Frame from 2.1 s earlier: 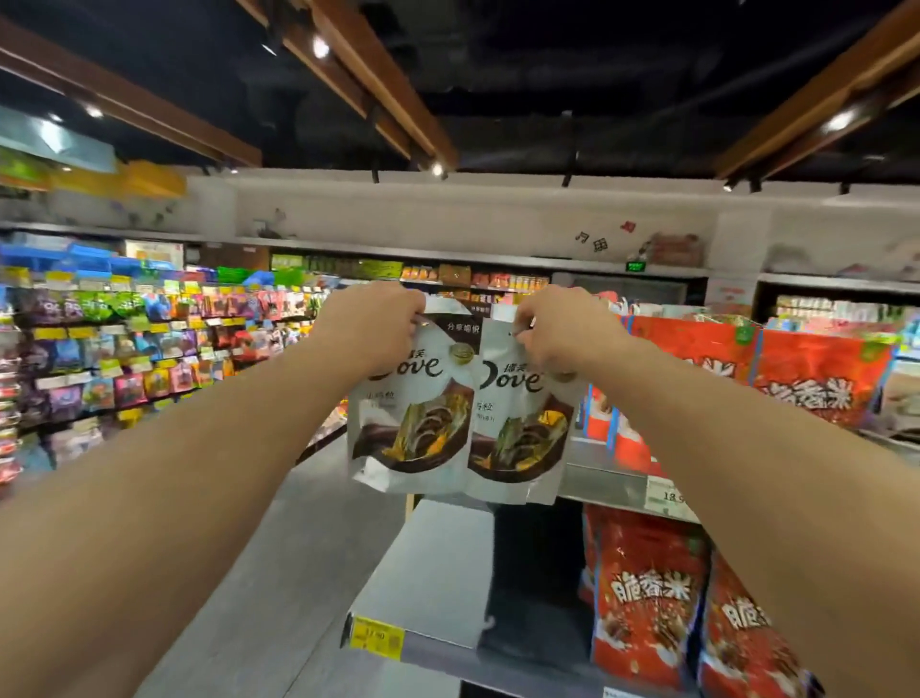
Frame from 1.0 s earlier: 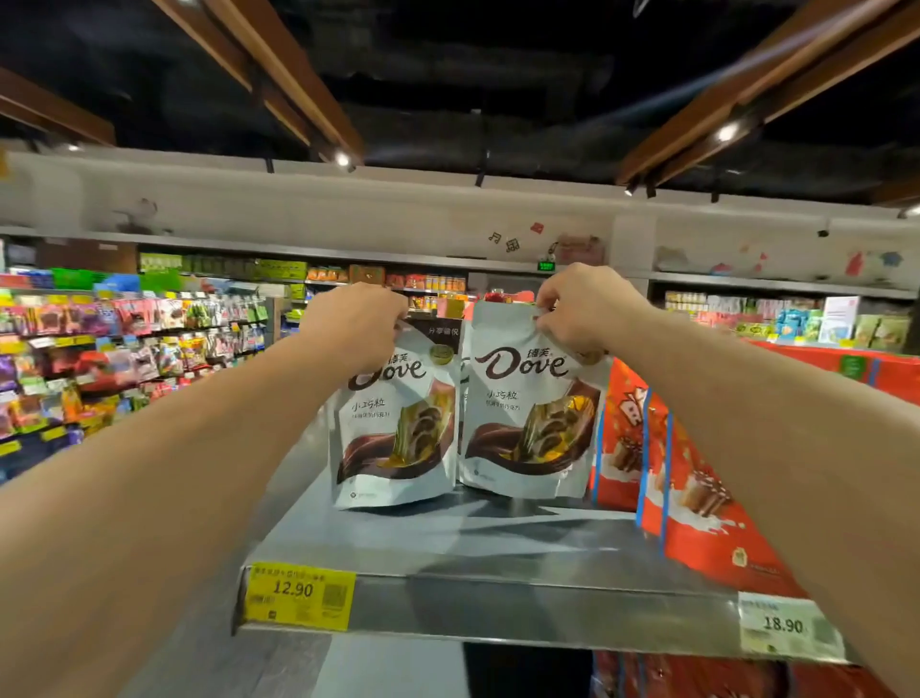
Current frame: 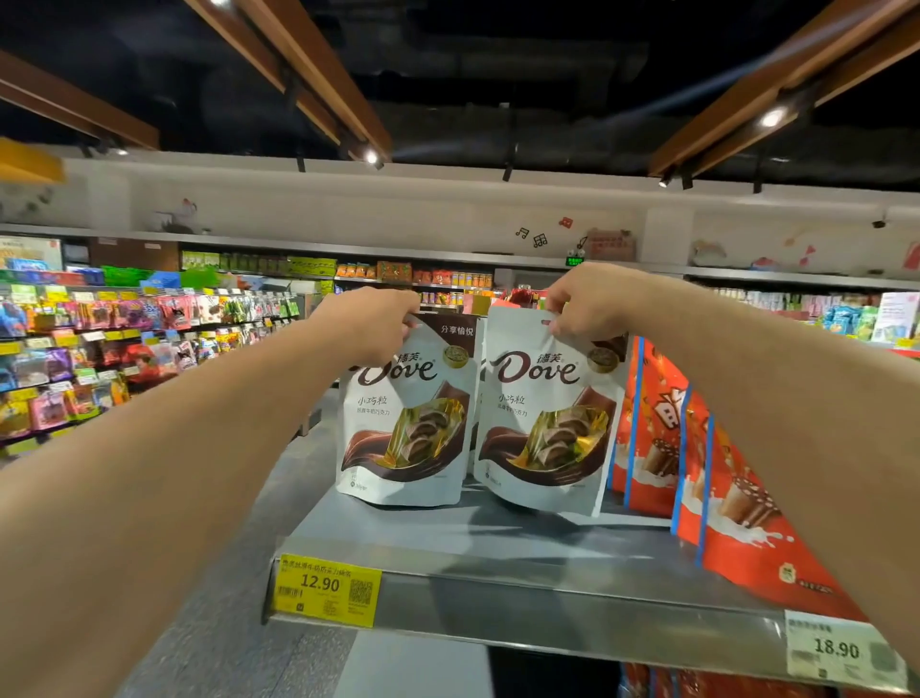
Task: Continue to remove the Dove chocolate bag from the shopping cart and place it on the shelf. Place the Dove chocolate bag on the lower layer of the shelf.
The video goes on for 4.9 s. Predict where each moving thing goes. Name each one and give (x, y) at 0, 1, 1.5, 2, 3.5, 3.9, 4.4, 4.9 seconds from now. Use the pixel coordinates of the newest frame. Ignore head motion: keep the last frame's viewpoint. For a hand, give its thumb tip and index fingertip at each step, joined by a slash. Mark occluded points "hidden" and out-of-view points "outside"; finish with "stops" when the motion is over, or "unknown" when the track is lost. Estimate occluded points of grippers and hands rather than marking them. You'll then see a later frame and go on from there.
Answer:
left hand: (403, 321)/(405, 327) (463, 374)/(440, 287) (317, 499)/(282, 387) outside outside outside unknown
right hand: (552, 325)/(548, 317) (498, 348)/(485, 312) (335, 488)/(334, 423) outside outside outside outside outside

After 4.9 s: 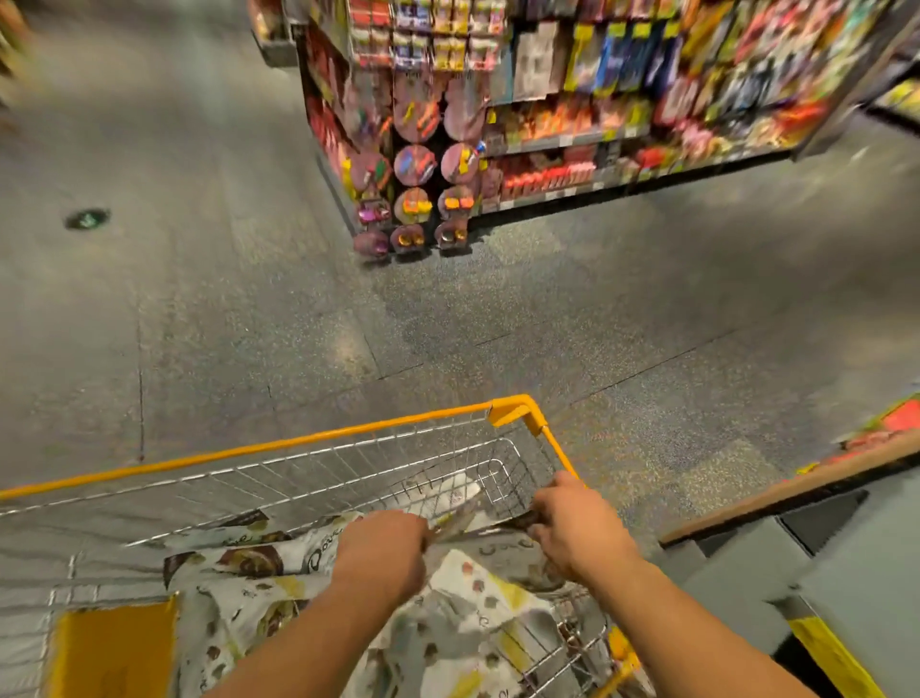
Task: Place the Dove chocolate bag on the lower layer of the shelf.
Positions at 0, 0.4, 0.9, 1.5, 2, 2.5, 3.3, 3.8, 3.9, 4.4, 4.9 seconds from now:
white Dove chocolate bag: (438, 528) (459, 429) outside hidden hidden hidden hidden hidden hidden hidden hidden
white Dove chocolate bag: (503, 554) (582, 437) outside hidden hidden hidden hidden hidden hidden hidden hidden
left hand: (404, 545)/(418, 540) (430, 392)/(438, 389) (830, 112)/(847, 133) unknown
right hand: (528, 519)/(533, 512) (681, 422)/(688, 417) outside unknown

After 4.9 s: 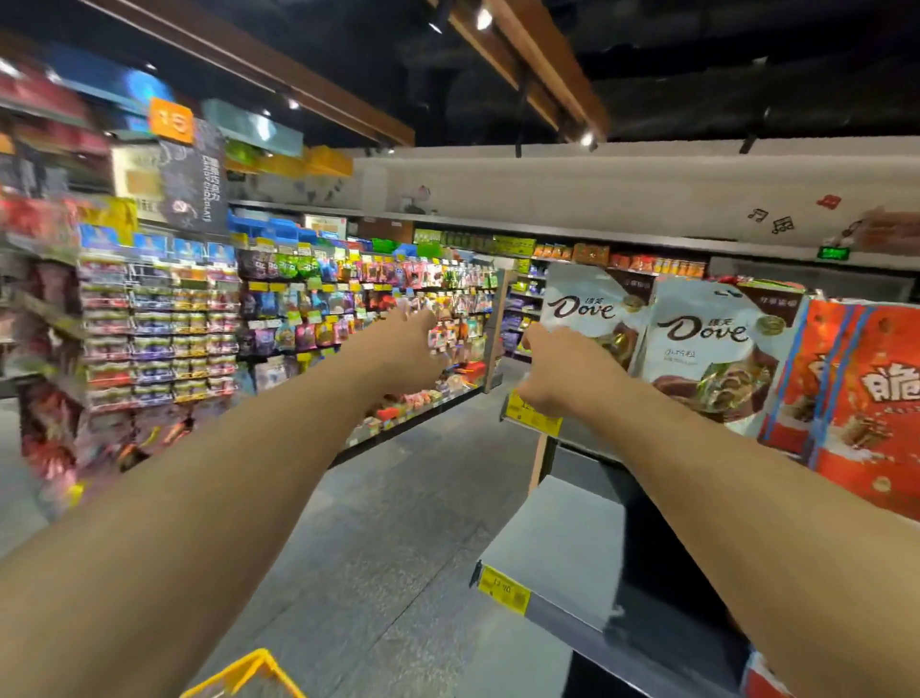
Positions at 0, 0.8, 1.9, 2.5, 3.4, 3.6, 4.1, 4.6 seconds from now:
white Dove chocolate bag: hidden outside outside outside outside outside outside (334, 587)
white Dove chocolate bag: hidden hidden outside outside outside outside outside (213, 674)
left hand: (448, 353)/(433, 310) outside outside outside outside outside outside (236, 599)/(226, 604)
right hand: (525, 381)/(528, 344) (67, 646)/(110, 574) outside outside outside outside outside (399, 566)/(396, 575)

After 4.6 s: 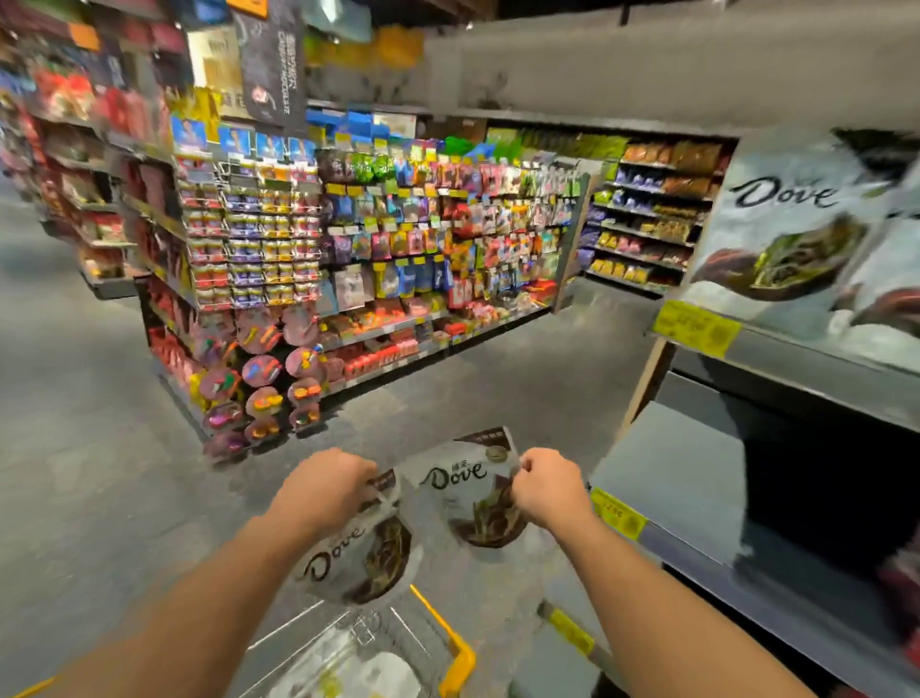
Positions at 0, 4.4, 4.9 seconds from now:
white Dove chocolate bag: (467, 489) (809, 430) (809, 430)
white Dove chocolate bag: (359, 550) (641, 425) (655, 428)
left hand: (373, 487)/(363, 490) (671, 362)/(686, 368) (691, 364)/(703, 370)
right hand: (530, 477)/(530, 486) (726, 405)/(729, 411) (733, 416)/(736, 416)

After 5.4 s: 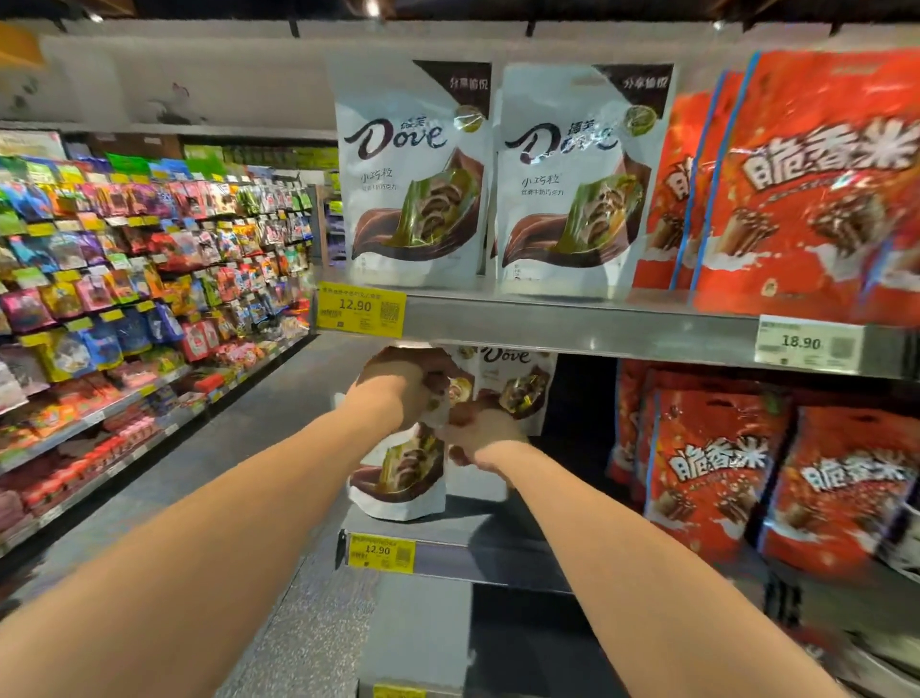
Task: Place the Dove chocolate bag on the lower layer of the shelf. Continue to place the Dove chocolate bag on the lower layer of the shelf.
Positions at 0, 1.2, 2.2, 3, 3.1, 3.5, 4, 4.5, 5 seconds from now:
white Dove chocolate bag: (401, 458) (508, 413) (503, 414) hidden hidden hidden hidden hidden hidden
left hand: (420, 393)/(436, 386) (444, 424)/(438, 389) (300, 553)/(287, 470) unknown
right hand: (430, 424)/(438, 436) (546, 390)/(543, 396) (382, 533)/(387, 537) outside outside outside outside outside outside

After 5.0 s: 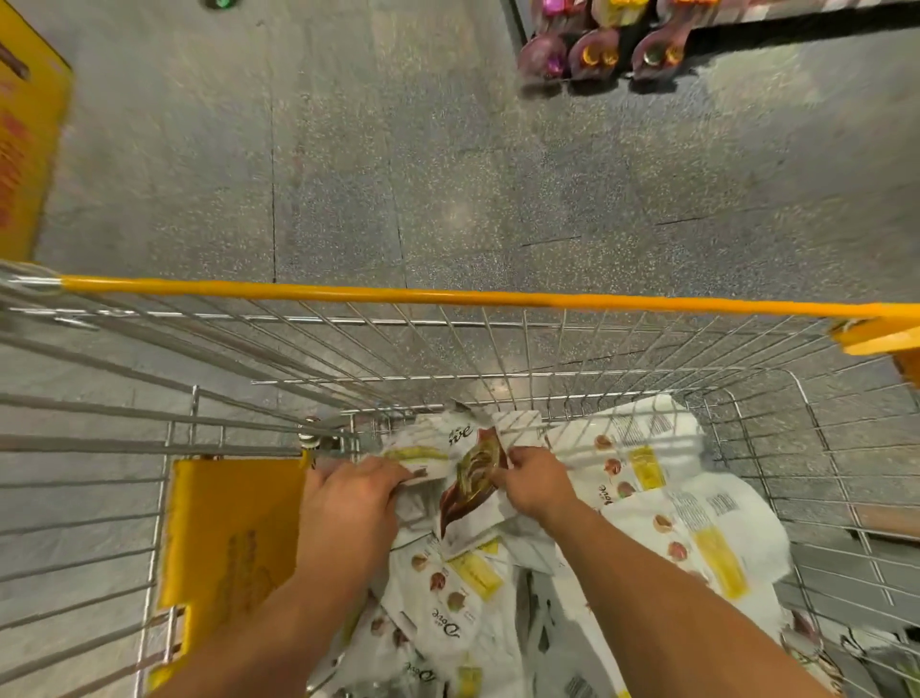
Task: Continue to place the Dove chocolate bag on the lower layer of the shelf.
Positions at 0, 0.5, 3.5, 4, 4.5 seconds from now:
white Dove chocolate bag: (410, 458) (522, 599) hidden hidden hidden
white Dove chocolate bag: (471, 478) (670, 555) hidden hidden hidden
left hand: (397, 500)/(411, 486) (518, 574)/(524, 544) unknown
right hand: (490, 469)/(498, 469) (726, 572)/(734, 596) unknown

